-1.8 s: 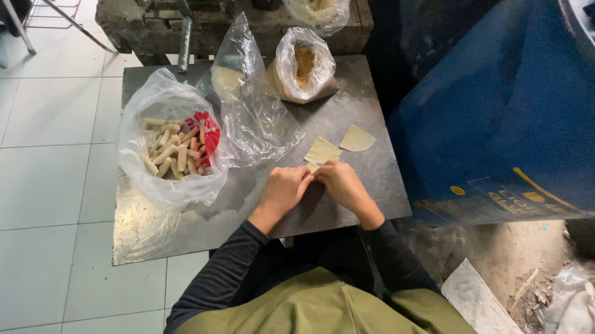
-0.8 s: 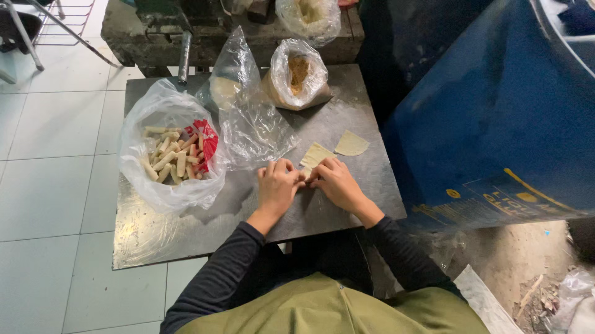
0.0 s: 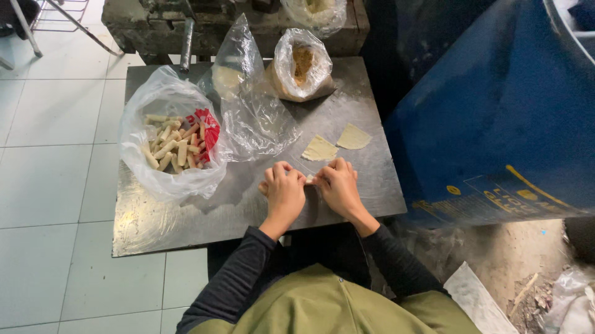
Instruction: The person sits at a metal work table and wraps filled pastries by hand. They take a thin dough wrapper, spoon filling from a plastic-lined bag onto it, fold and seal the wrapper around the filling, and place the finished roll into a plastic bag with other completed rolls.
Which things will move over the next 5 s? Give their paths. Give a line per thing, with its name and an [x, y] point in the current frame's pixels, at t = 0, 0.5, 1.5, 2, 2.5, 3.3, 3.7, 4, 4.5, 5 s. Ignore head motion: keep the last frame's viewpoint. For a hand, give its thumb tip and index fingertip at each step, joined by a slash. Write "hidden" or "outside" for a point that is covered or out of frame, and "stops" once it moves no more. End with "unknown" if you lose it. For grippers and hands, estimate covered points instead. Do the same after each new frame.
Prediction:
small plastic spoon: hidden hidden hidden hidden hidden [320, 50] [335, 113] [327, 156] [335, 165] [316, 54]
left hand: [305, 178]/[301, 178] [313, 168]/[306, 162] [309, 164]/[294, 163] [306, 161]/[301, 152] [304, 161]/[294, 157] [313, 157]/[306, 154] [307, 160]/[302, 157] [303, 164]/[297, 157] [314, 172]/[298, 155] [305, 162]/[297, 148]
right hand: [314, 180]/[318, 178] [325, 144]/[329, 142] [295, 69]/[293, 60] [295, 65]/[294, 66] [302, 13]/[302, 12] [334, 33]/[328, 36] [360, 99]/[354, 100] [345, 156]/[341, 153] [350, 175]/[348, 169] [330, 76]/[335, 57]

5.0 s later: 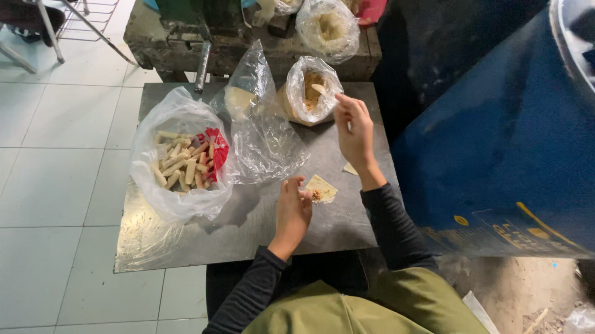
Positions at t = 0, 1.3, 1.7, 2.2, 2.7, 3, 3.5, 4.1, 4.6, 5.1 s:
thin dough wrapper: [321, 190] [320, 188] [318, 186] [318, 184] [314, 181] [315, 182] [315, 180] [316, 186] [312, 172] [216, 138]
thin dough wrapper: [351, 168] [351, 168] [351, 168] [351, 168] [351, 168] [351, 168] [351, 168] [351, 168] [353, 166] [311, 177]
left hand: [310, 192]/[302, 179] [310, 199]/[315, 193] [313, 199]/[317, 194] [316, 192]/[314, 194] [312, 191]/[310, 186] [313, 187]/[308, 188] [313, 181]/[309, 183] [315, 185]/[309, 186] [320, 178]/[309, 171] [212, 143]/[208, 143]
right hand: [339, 114]/[344, 97] [330, 193]/[335, 187] [329, 196]/[329, 185] [323, 200]/[318, 191] [323, 190]/[320, 186] [320, 186]/[321, 184] [322, 183]/[323, 181] [320, 181]/[324, 180] [343, 165]/[350, 156] [313, 170]/[317, 164]

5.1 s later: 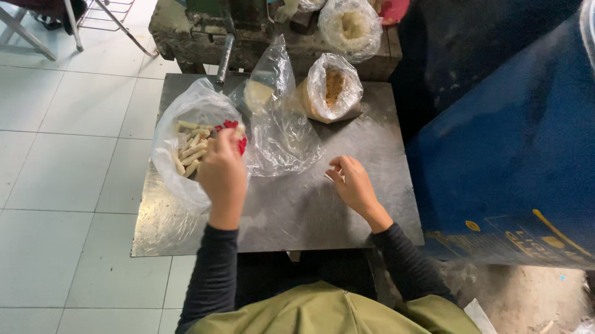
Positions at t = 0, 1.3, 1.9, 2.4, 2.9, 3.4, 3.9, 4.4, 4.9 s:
thin dough wrapper: [331, 176] [347, 175] [342, 182] [340, 186] [341, 186] [343, 184] [342, 183] [340, 182] [339, 179]
small plastic spoon: hidden hidden [345, 89] [360, 172] [348, 195] [371, 116] hidden hidden hidden
left hand: [235, 138]/[230, 137] [341, 171]/[335, 166] [331, 185]/[326, 175] [326, 185]/[321, 177] [329, 184]/[322, 176] [334, 183]/[330, 179] [339, 190]/[336, 187] [336, 198]/[339, 189] [336, 189]/[333, 187]
right hand: [331, 169]/[335, 164] [332, 69]/[331, 64] [362, 63]/[352, 72] [388, 161]/[377, 164] [364, 208]/[357, 204] [398, 128]/[388, 120] [357, 178]/[365, 170] [348, 190]/[352, 184] [344, 193]/[340, 188]

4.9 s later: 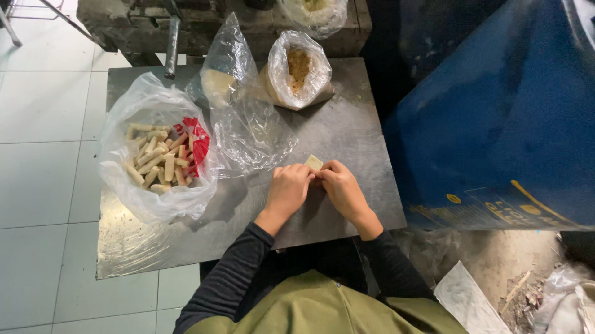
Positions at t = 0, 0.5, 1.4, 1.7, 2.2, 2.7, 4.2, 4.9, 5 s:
clear plastic wrapper bag: [240, 108] [240, 108] [240, 108] [240, 108] [240, 108] [240, 108] [231, 86] [232, 103] [236, 107]
stack of dough wrappers: [218, 86] [218, 86] [218, 86] [218, 86] [218, 86] [218, 86] [210, 84] [213, 80] [230, 88]
left hand: [312, 176]/[309, 174] [316, 183]/[308, 171] [309, 166]/[306, 164] [306, 163]/[302, 164] [308, 166]/[303, 164] [308, 148]/[303, 147] [240, 183]/[222, 161] [220, 129]/[257, 123] [202, 116]/[251, 102]
right hand: [320, 180]/[315, 175] [321, 169]/[316, 169] [318, 166]/[321, 163] [317, 162]/[320, 160] [321, 163]/[320, 161] [316, 143]/[321, 139] [183, 77]/[195, 59] [196, 76]/[194, 52] [224, 107]/[219, 79]

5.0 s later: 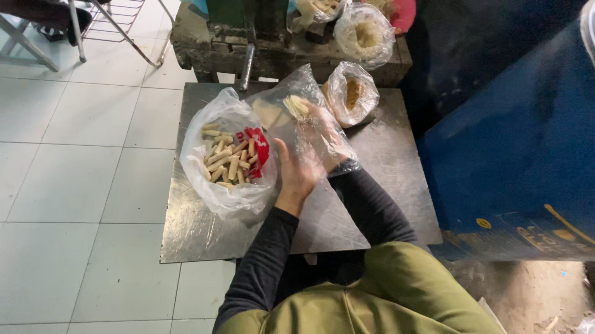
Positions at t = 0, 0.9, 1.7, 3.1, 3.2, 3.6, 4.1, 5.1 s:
clear plastic wrapper bag: [302, 124] [308, 149] [282, 154] [291, 151] stops
stack of dough wrappers: [297, 108] [376, 194] [374, 155] [363, 168] [379, 154] [361, 172] [358, 184] [357, 191]
left hand: [274, 130]/[316, 121] [306, 115]/[301, 85] [265, 169]/[266, 171] [361, 171]/[359, 158] [357, 170]/[346, 151] [335, 156]/[366, 160] [365, 188]/[369, 183] [359, 189]/[364, 187]
right hand: [296, 123]/[294, 99] [385, 189]/[381, 173] [385, 149]/[384, 139] [376, 159]/[379, 150] [377, 156]/[385, 147] [385, 175]/[386, 160] [374, 182]/[375, 178] [387, 146]/[381, 139]

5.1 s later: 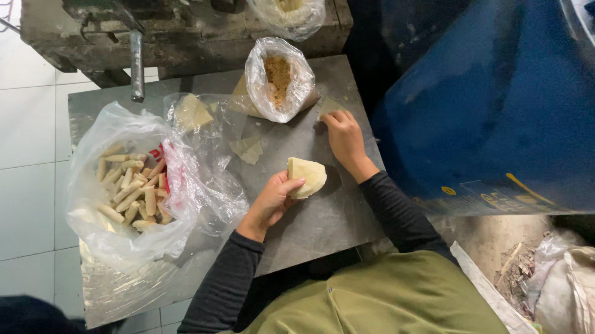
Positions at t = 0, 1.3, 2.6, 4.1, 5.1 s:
left hand: [303, 179]/[310, 174] [309, 195]/[316, 179] [304, 178]/[312, 177] [304, 181]/[312, 177] [293, 171]/[312, 176]
right hand: [329, 123]/[321, 117] [318, 180]/[314, 178] [331, 123]/[325, 117] [340, 133]/[331, 129] [316, 184]/[311, 178]

